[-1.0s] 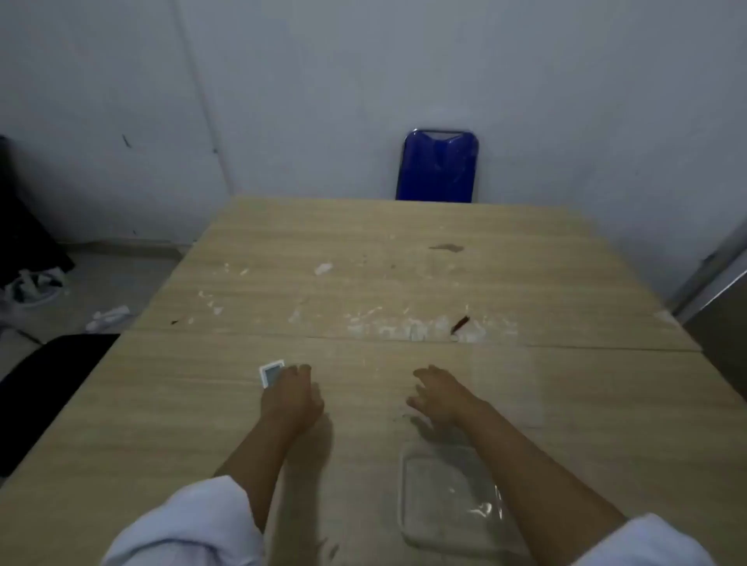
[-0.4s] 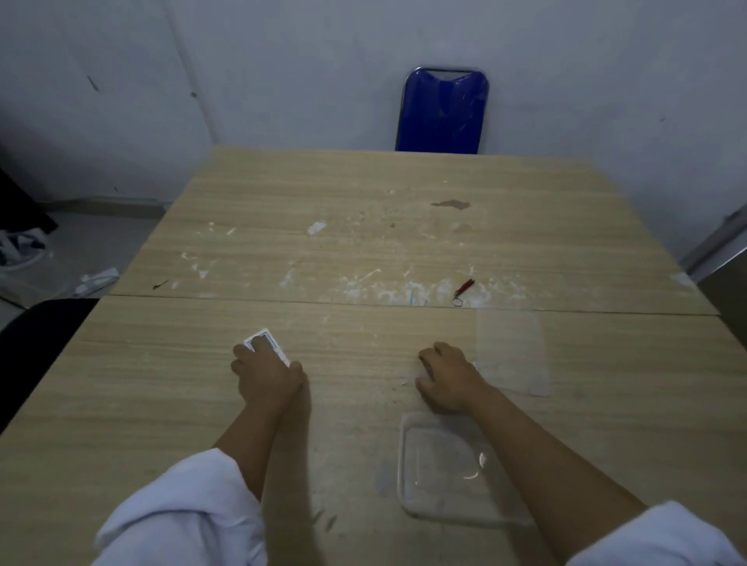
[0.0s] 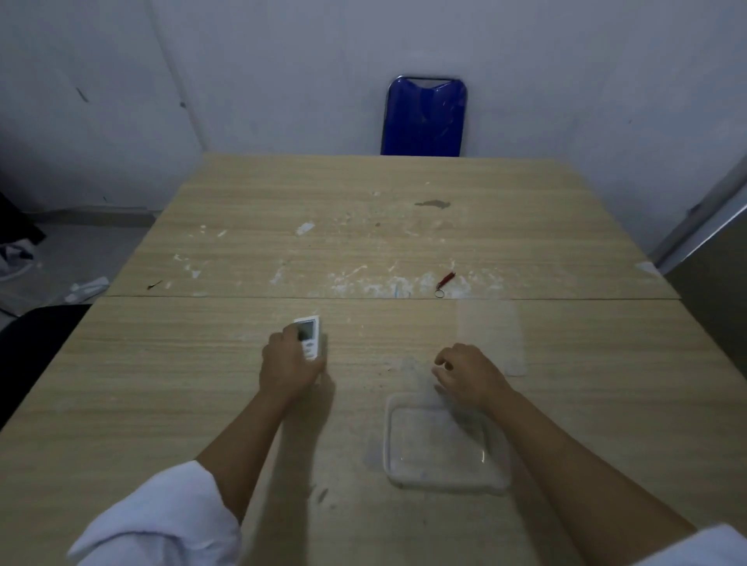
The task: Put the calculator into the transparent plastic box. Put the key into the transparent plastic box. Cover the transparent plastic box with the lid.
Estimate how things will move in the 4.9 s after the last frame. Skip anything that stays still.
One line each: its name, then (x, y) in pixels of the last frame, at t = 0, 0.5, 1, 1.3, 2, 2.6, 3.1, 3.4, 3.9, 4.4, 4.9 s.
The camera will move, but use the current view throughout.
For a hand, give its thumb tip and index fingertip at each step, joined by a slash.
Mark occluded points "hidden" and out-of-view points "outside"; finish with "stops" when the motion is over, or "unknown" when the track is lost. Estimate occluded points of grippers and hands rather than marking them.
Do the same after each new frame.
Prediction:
white remote control (calculator-like): (305, 343) (432, 415) (443, 446) stops
small red keychain: (445, 281) (445, 281) (445, 281) (445, 281) (445, 281) (438, 291) (441, 387) (434, 421) (435, 417) stops
left hand: (322, 360)/(299, 332) (419, 431)/(434, 385) (437, 459)/(457, 423) (447, 429)/(455, 409) (386, 345)/(380, 332) (385, 349)/(383, 334) (385, 382)/(392, 384) (389, 401)/(394, 404) (390, 388)/(396, 395) (386, 379)/(392, 387) (388, 369)/(392, 370)
right hand: (434, 366)/(438, 364) (496, 410)/(497, 421) (495, 408)/(497, 422) (492, 387)/(498, 410) (463, 298)/(447, 282) (448, 304)/(444, 299) (440, 389)/(434, 382) (437, 422)/(436, 417) (432, 395)/(435, 397) (517, 346)/(519, 353) (520, 336)/(516, 339)

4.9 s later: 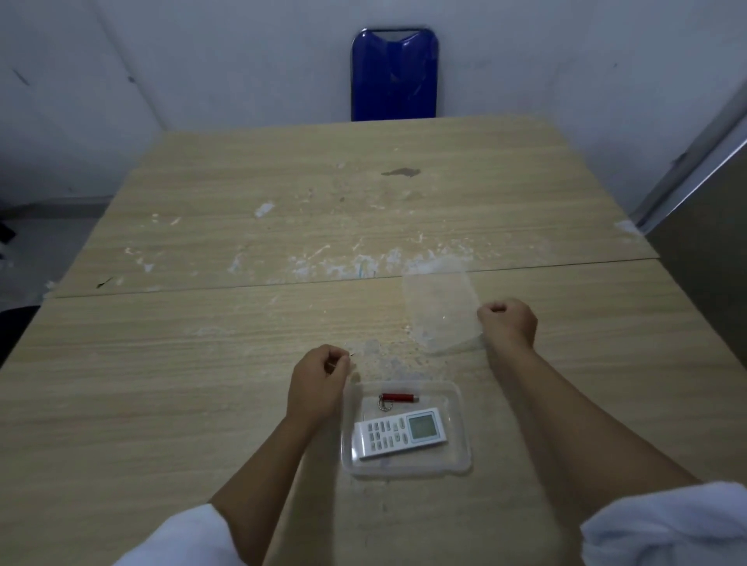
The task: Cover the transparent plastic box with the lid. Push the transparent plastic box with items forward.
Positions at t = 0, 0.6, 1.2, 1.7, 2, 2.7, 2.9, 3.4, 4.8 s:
white remote control (calculator-like): (400, 433) (400, 433) (400, 433) (400, 433) (400, 433) (400, 433) (399, 432) (399, 433) (582, 289)
small red keychain: (398, 398) (398, 398) (398, 398) (398, 398) (398, 398) (398, 398) (396, 398) (397, 399) (566, 271)
transparent plastic box: (406, 428) (406, 428) (406, 428) (406, 428) (406, 428) (406, 428) (402, 430) (403, 432) (584, 287)
transparent plastic lid: (444, 308) (385, 346) (403, 418) (403, 420) (399, 422) (400, 423) (402, 422) (402, 423) (572, 285)
left hand: (344, 357)/(349, 357) (335, 335)/(345, 341) (339, 420)/(337, 406) (341, 429)/(334, 405) (373, 426)/(354, 377) (364, 417)/(345, 378) (340, 390)/(340, 404) (336, 392)/(336, 414) (548, 305)/(546, 290)
right hand: (483, 312)/(479, 315) (429, 367)/(426, 367) (471, 422)/(468, 400) (468, 425)/(467, 398) (416, 420)/(436, 375) (438, 406)/(447, 376) (465, 392)/(459, 407) (463, 388)/(461, 403) (632, 293)/(613, 285)

